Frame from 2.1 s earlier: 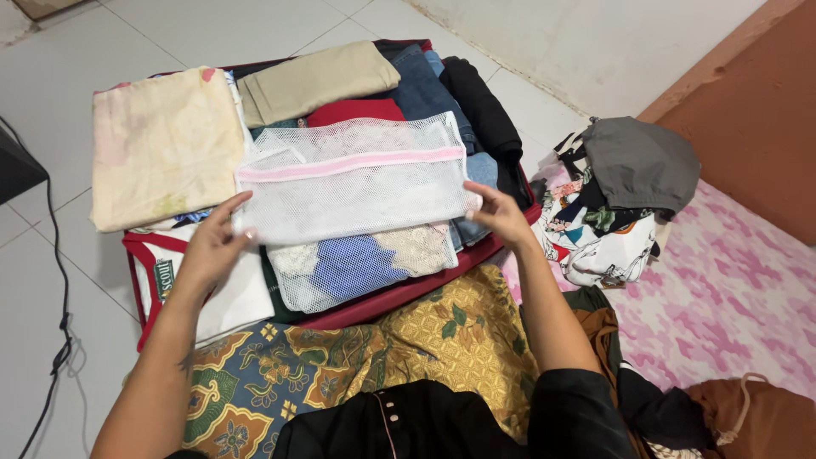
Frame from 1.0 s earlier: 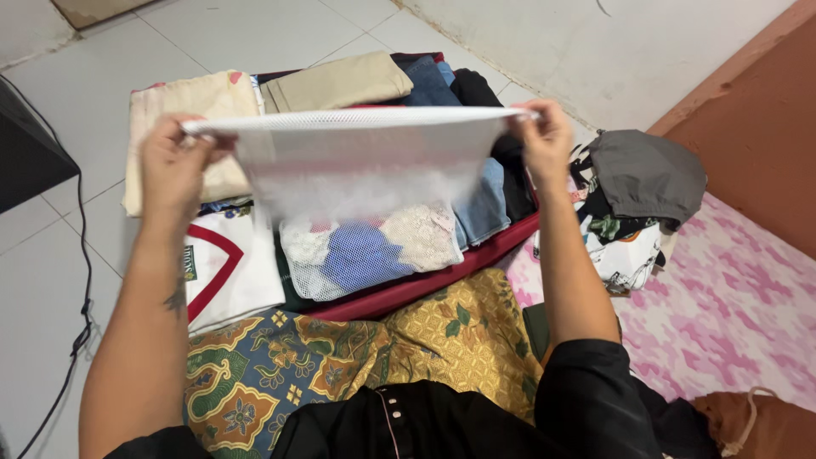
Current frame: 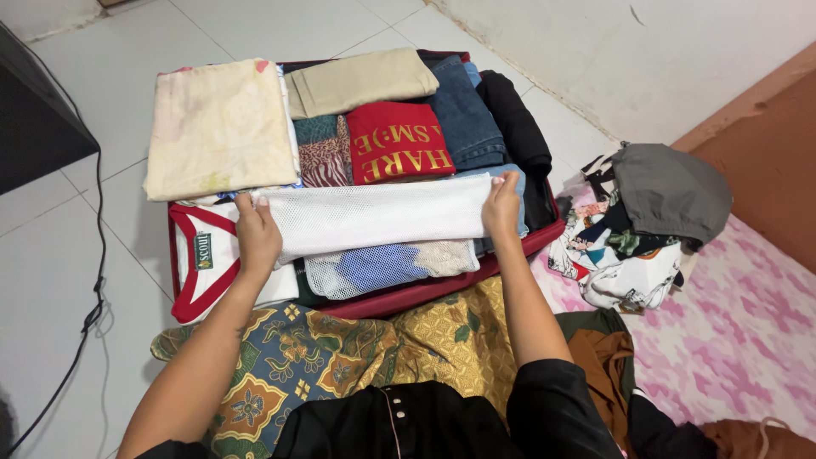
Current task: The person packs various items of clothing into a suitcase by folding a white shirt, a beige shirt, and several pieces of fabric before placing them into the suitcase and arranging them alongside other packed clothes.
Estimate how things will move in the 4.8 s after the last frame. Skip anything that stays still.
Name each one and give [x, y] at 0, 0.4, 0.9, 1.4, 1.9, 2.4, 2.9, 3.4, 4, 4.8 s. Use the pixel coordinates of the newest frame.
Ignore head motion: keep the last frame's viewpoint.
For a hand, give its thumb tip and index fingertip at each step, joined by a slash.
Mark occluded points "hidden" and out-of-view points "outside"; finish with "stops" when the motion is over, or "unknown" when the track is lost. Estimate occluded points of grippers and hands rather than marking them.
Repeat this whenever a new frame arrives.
large white mesh laundry bag with pink zipper: [379, 217] [387, 216] [383, 220] [389, 216] [378, 213] [378, 208] [383, 122] [387, 131] [389, 135] [407, 122]
left hand: [263, 199]/[256, 195] [297, 210]/[296, 182] [369, 257]/[340, 208] [306, 249]/[305, 212] [268, 234]/[281, 208] [265, 228]/[290, 197] [299, 151]/[303, 127] [352, 123]/[339, 104] [330, 162]/[322, 136] [366, 304]/[366, 228]
right hand: [498, 175]/[502, 174] [482, 178]/[492, 166] [428, 211]/[427, 192] [464, 203]/[477, 179] [465, 207]/[488, 201] [480, 197]/[489, 196] [479, 96]/[487, 94] [416, 114]/[413, 98] [470, 141]/[478, 123] [408, 234]/[410, 205]

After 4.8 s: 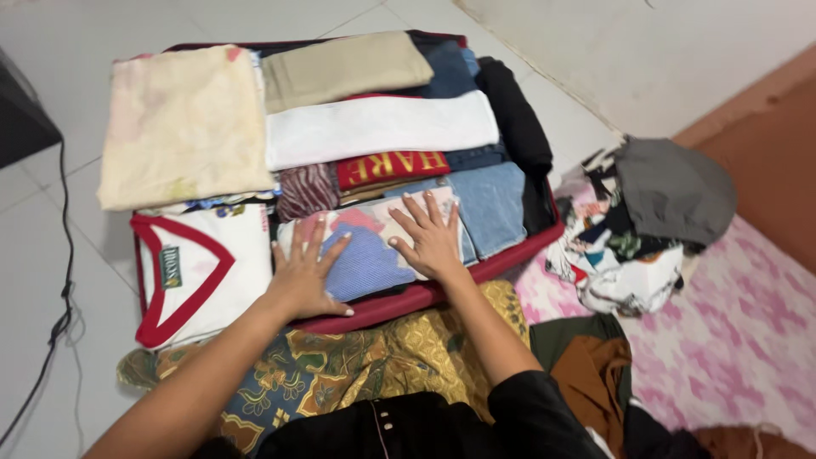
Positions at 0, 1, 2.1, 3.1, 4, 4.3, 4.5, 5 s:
small white mesh laundry bag with pink zipper: hidden outside [736, 389] [531, 252] [386, 268] [378, 268] [377, 229] [372, 217]
left hand: [348, 319]/[346, 237] [514, 368]/[559, 328] [589, 395]/[619, 333] [522, 208]/[517, 186] [345, 290]/[344, 269] [335, 294]/[344, 293] [328, 239]/[331, 225] [345, 201]/[315, 193]
right hand: [392, 242]/[393, 210] [557, 372]/[586, 346] [793, 355]/[780, 296] [580, 233]/[585, 211] [428, 246]/[420, 244] [414, 274]/[402, 268] [418, 234]/[412, 237] [403, 216]/[418, 209]

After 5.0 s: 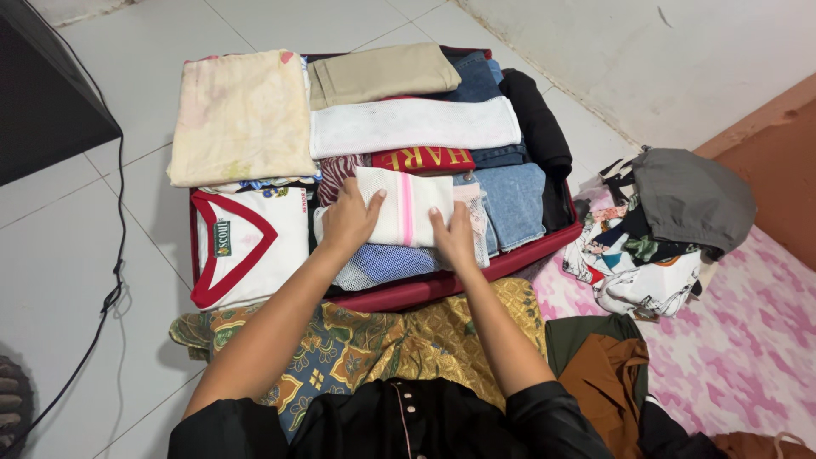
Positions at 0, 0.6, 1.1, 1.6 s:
small white mesh laundry bag with pink zipper: [404, 208] [405, 218] [405, 226] [357, 144]
left hand: [381, 191]/[353, 183] [382, 225]/[382, 211] [379, 221]/[383, 211] [313, 144]/[280, 103]
right hand: [432, 210]/[446, 205] [428, 224]/[430, 201] [437, 242]/[450, 210] [399, 170]/[400, 139]

